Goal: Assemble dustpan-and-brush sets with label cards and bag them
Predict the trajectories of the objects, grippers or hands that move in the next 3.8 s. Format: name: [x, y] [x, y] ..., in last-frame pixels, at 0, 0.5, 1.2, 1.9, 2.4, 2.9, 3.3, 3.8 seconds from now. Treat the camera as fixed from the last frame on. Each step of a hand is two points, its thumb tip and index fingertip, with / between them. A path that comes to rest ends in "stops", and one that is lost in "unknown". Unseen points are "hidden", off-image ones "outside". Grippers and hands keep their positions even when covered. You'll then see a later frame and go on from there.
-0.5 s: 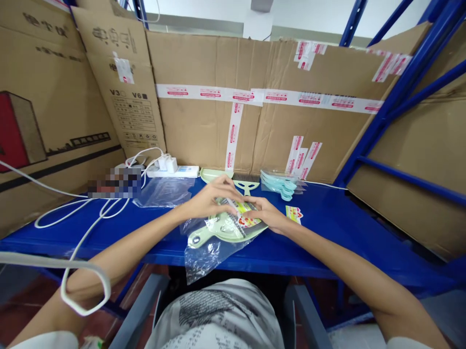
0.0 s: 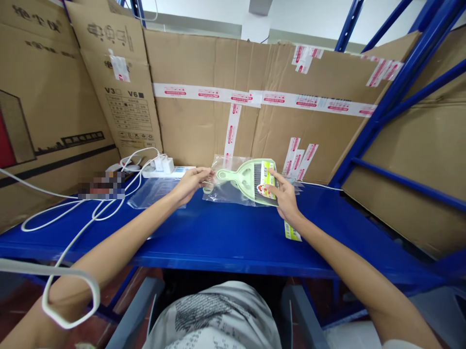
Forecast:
green dustpan and brush set: [251, 180] [249, 183] [241, 189] [242, 190] [238, 185] [237, 186] [238, 188] [239, 189]
clear plastic bag: [234, 182] [235, 186] [235, 191] [236, 192] [240, 189] [244, 191] stops
yellow label card: [267, 179] [265, 182] [256, 187] [256, 189] [254, 188] [253, 192] [254, 199] [255, 190]
left hand: [215, 171]/[213, 174] [219, 182]/[218, 183] [215, 184]/[217, 181] [215, 183]/[218, 180] [210, 178]/[209, 177] [211, 178]/[211, 178] [213, 178]/[212, 179] [215, 178]/[214, 180]
right hand: [263, 186]/[266, 168] [262, 188]/[264, 170] [258, 186]/[258, 172] [262, 185]/[263, 174] [264, 181]/[264, 177] [261, 185]/[260, 184] [257, 202]/[247, 188] [255, 191]/[259, 173]

